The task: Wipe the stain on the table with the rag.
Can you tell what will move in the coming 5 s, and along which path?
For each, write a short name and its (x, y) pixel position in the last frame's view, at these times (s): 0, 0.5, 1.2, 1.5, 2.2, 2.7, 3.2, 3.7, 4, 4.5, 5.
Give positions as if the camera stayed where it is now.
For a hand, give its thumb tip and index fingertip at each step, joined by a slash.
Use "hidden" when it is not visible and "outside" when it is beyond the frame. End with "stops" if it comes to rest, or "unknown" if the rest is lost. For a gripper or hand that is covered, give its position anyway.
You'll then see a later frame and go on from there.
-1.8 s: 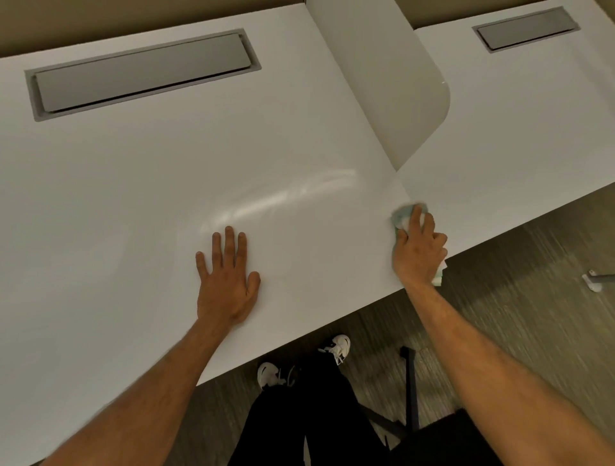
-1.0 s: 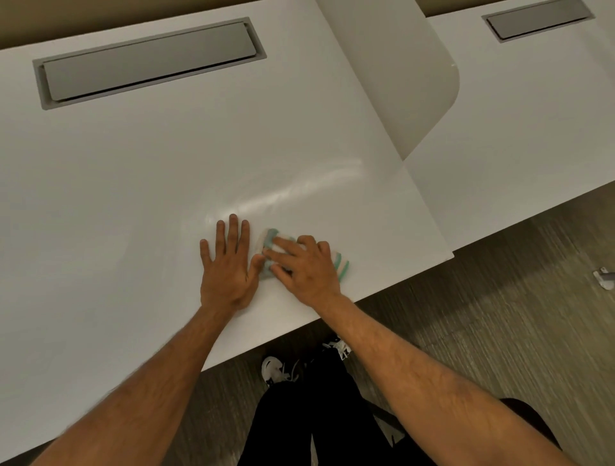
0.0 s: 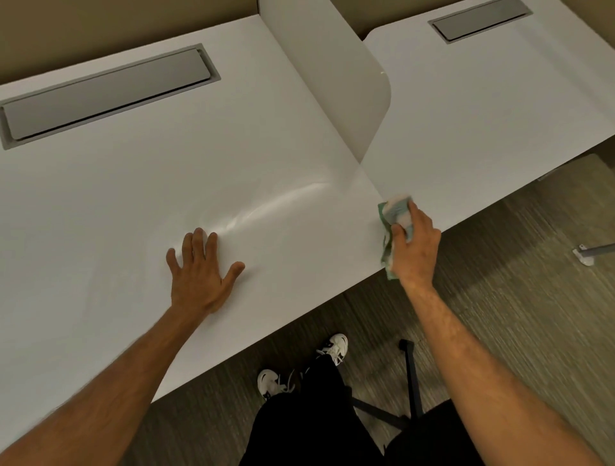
green and white striped rag: (398, 233) (396, 236) (286, 217) (294, 253) (361, 285) (443, 254) (419, 213) (390, 197) (401, 220) (407, 198) (406, 240)
left hand: (238, 263)/(211, 235) (262, 252)/(246, 216) (262, 251)/(245, 216) (256, 260)/(231, 222) (297, 259)/(288, 216) (377, 232)/(363, 195) stops
right hand: (398, 226)/(412, 205) (374, 233)/(390, 208) (272, 229)/(258, 205) (275, 270)/(258, 248) (360, 280)/(363, 256) (452, 244)/(455, 233) (425, 203)/(423, 197) (384, 187)/(379, 182) (391, 213)/(390, 203) (401, 192)/(395, 185) (400, 233)/(394, 220)

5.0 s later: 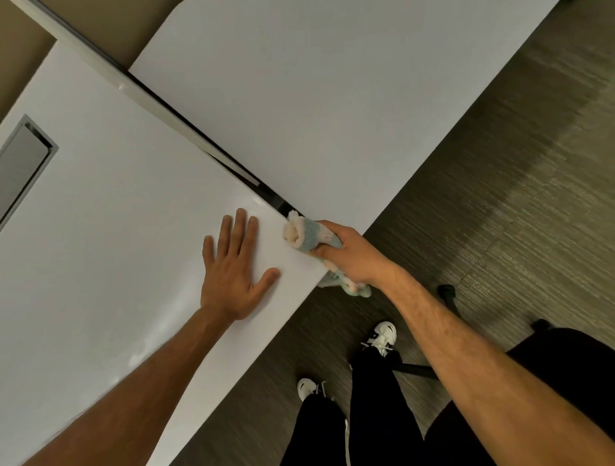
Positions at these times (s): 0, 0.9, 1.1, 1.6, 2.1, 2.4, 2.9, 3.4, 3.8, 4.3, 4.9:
green and white striped rag: (324, 252) (303, 309) (283, 341) (328, 322) (292, 325) (258, 364) (299, 359) (250, 378) (294, 362) (295, 306) (312, 270)
left hand: (277, 265)/(249, 218) (276, 265)/(251, 219) (274, 266)/(250, 221) (267, 295)/(255, 244) (268, 295)/(257, 244) (268, 298)/(257, 245) (255, 327)/(246, 274) stops
right hand: (310, 248)/(301, 231) (292, 311)/(319, 289) (273, 343)/(297, 315) (333, 318)/(335, 305) (277, 330)/(305, 302) (248, 372)/(272, 342) (305, 350)/(302, 334) (238, 371)/(267, 342) (301, 349)/(307, 336) (284, 291)/(312, 269) (276, 271)/(281, 238)

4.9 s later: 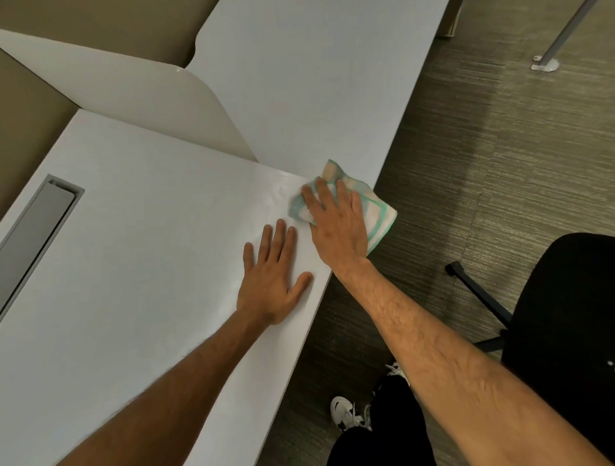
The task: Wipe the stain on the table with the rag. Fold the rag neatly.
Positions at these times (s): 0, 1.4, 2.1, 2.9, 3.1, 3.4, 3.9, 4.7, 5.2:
green and white striped rag: (343, 207) (335, 305) (322, 292) (275, 226) (239, 209) (188, 239) (185, 323) (236, 389) (160, 409)
left hand: (309, 269)/(288, 227) (313, 275)/(282, 228) (309, 269)/(284, 228) (200, 321)/(166, 297) (200, 319)/(161, 295) (192, 316)/(149, 296) (180, 353)/(150, 321) (214, 424)/(177, 387) (129, 421)/(133, 381)
right hand: (312, 220)/(310, 186) (341, 288)/(339, 277) (312, 292)/(328, 257) (243, 248)/(249, 209) (211, 234)/(213, 201) (164, 275)/(157, 246) (182, 370)/(157, 343) (207, 392)/(222, 390) (85, 337)/(98, 397)

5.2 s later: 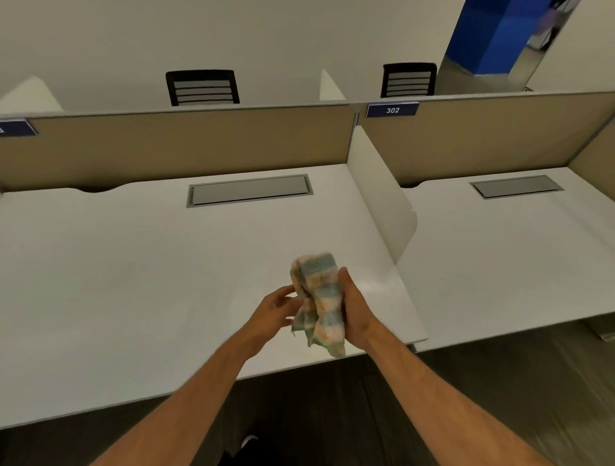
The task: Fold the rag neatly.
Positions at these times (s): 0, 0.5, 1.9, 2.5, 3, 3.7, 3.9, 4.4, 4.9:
green and white striped rag: (319, 302) (286, 247) (283, 214) (268, 214) (288, 202) (304, 170) (297, 197) (287, 205) (291, 196)
left hand: (302, 294)/(306, 286) (274, 225)/(279, 229) (236, 164)/(243, 164) (260, 150)/(259, 139) (245, 188)/(253, 164) (292, 210)/(297, 214) (289, 196)/(286, 198) (240, 186)/(244, 188) (239, 188)/(233, 171)
right hand: (337, 266)/(306, 279) (301, 225)/(300, 223) (341, 210)/(335, 204) (267, 176)/(261, 166) (307, 127)/(296, 137) (349, 72)/(329, 77) (329, 148)/(308, 165) (324, 179)/(318, 179) (345, 150)/(341, 159)

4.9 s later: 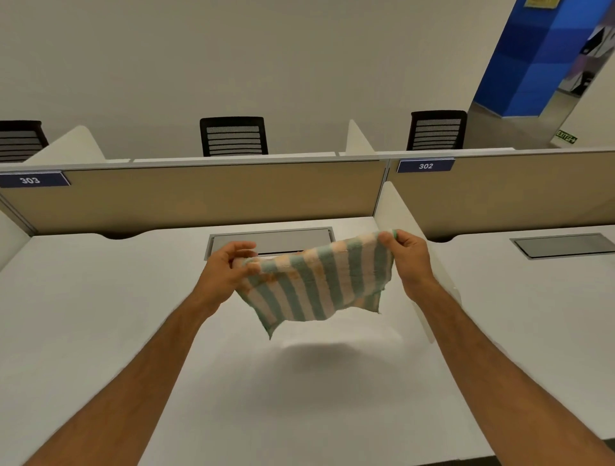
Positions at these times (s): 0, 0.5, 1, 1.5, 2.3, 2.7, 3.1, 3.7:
green and white striped rag: (317, 281) (338, 280) (314, 292) (326, 297) (343, 277) (343, 271) (346, 251) (368, 254)
left hand: (259, 267)/(254, 247) (277, 268)/(275, 282) (300, 241)/(308, 247) (314, 284)/(298, 258) (332, 277)/(311, 274) (322, 275)/(324, 259) (323, 249)/(315, 247) (356, 265)/(353, 250)
right hand: (381, 232)/(377, 243) (382, 238)/(378, 230) (312, 264)/(328, 232) (342, 252)/(370, 223) (361, 283)/(358, 272) (364, 252)/(357, 256) (358, 236)/(359, 233) (384, 242)/(378, 245)

